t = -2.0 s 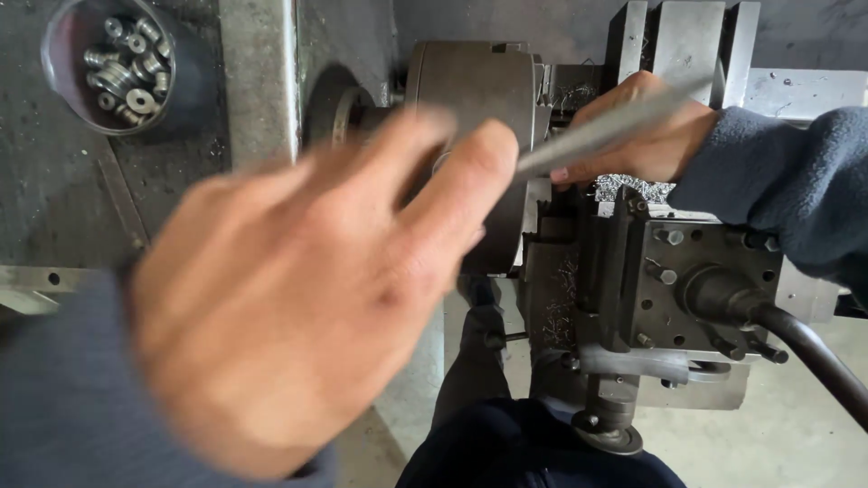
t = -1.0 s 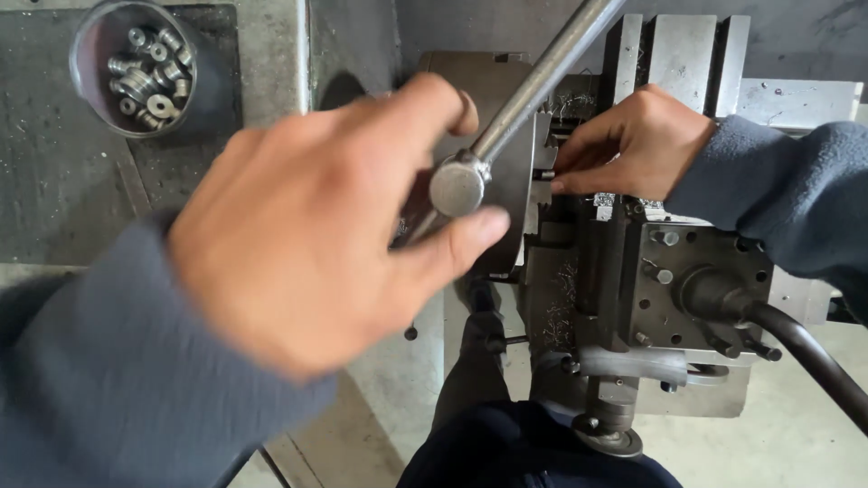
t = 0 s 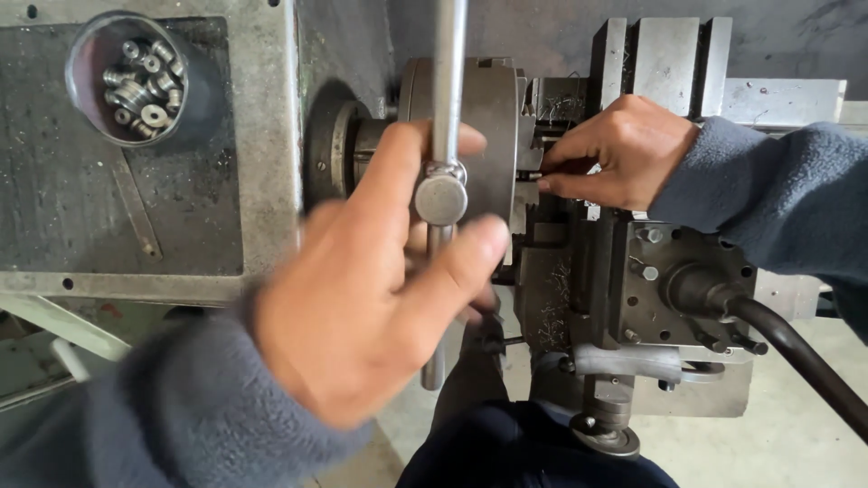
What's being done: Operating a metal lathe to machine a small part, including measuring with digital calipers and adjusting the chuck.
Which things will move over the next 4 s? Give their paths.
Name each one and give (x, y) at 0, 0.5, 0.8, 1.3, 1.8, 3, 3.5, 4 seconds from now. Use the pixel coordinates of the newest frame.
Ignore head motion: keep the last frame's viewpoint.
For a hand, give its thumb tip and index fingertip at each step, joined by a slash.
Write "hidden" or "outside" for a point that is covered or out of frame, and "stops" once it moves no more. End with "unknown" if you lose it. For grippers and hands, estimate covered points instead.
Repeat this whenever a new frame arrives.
T-handle chuck key: (441, 199) (457, 204) (457, 184) (439, 171) (463, 133) hidden (791, 2) outside
thin ball-tipped spindle lever: (406, 333) (406, 333) (406, 333) (406, 333) (406, 333) (383, 287) (382, 280) (388, 302)
left hand: (494, 180)/(494, 145) (471, 294)/(491, 207) (521, 255)/(463, 172) (389, 211)/(425, 129) (395, 168)/(443, 86) (394, 297)/(384, 294) (392, 287)/(381, 286) (387, 314)/(374, 309)
right hand: (551, 188)/(548, 172) (552, 186)/(549, 170) (554, 183)/(550, 168) (566, 183)/(554, 157) (569, 221)/(619, 21) unknown

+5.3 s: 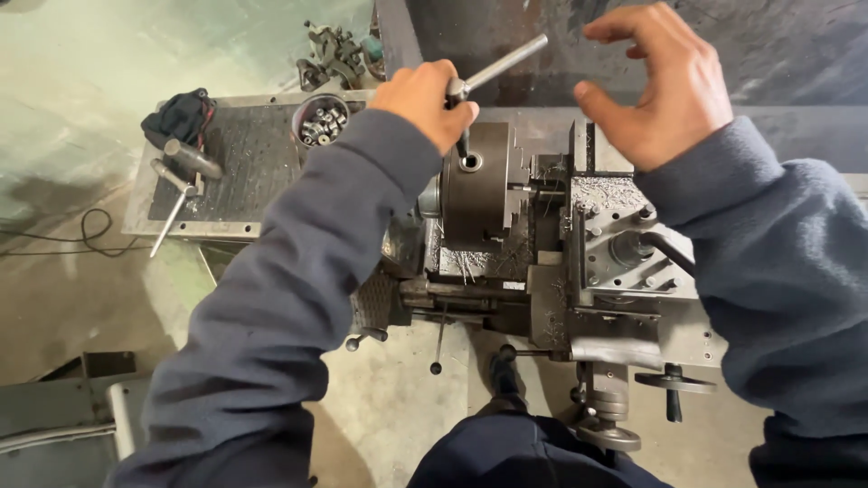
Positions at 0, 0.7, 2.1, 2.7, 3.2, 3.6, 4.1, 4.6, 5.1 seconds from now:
T-handle chuck key: (458, 92) (499, 119) (469, 137) (277, 255) (321, 291) stops
round lathe chuck: (476, 183) (476, 183) (476, 183) (476, 183) (476, 183) (517, 233) (495, 258) stops
carriage handwheel with black grip: (675, 384) (675, 384) (675, 384) (675, 384) (715, 448) (726, 454) (684, 447) (663, 454) (666, 462)
silver cross-slide handwheel: (609, 436) (609, 436) (609, 436) (609, 436) (609, 436) (609, 436) (609, 436) outside outside
lathe carriage with tool post: (628, 251) (628, 251) (628, 251) (628, 251) (628, 251) (628, 251) (615, 325) (621, 336) (613, 341)
left hand: (471, 107)/(446, 104) (496, 131)/(476, 109) (483, 153)/(472, 123) (287, 269)/(290, 252) (467, 278)/(442, 236) (550, 218)/(540, 173) (485, 454)/(470, 457) outside outside
right hand: (588, 87)/(600, 43) (518, 147)/(521, 104) (533, 198)/(517, 116) (788, 395)/(772, 389) (724, 419)/(677, 423) (722, 449)/(707, 449) (674, 458)/(674, 453) (630, 468)/(640, 469) (709, 478)/(660, 465)

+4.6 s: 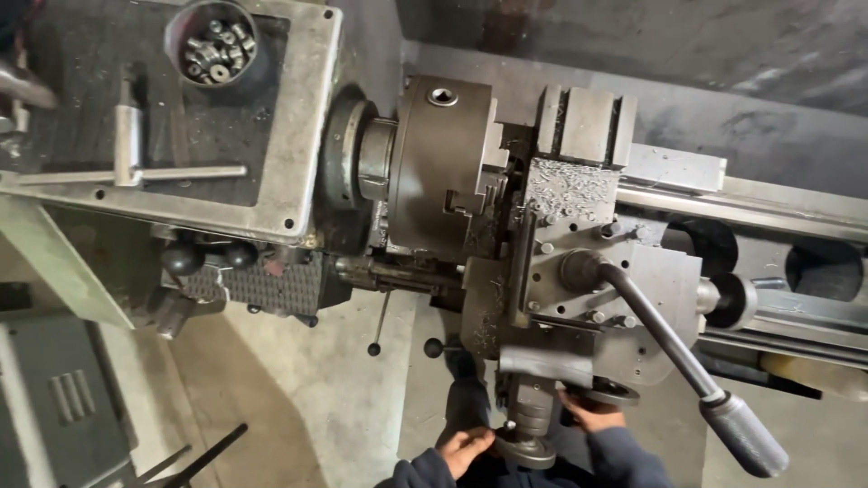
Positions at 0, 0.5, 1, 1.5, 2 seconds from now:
carriage handwheel with black grip: (602, 390) (611, 399) (633, 401) (658, 438) (616, 442)
lathe carriage with tool post: (578, 271) (566, 276) (561, 265) (577, 265) (577, 265)
left hand: (487, 434)/(497, 436) (497, 451)/(503, 449) (496, 443)/(501, 441) (449, 418)/(449, 421) (390, 338)/(378, 335)
right hand: (564, 395)/(573, 395) (633, 404)/(591, 391) (635, 396)/(594, 384) stops

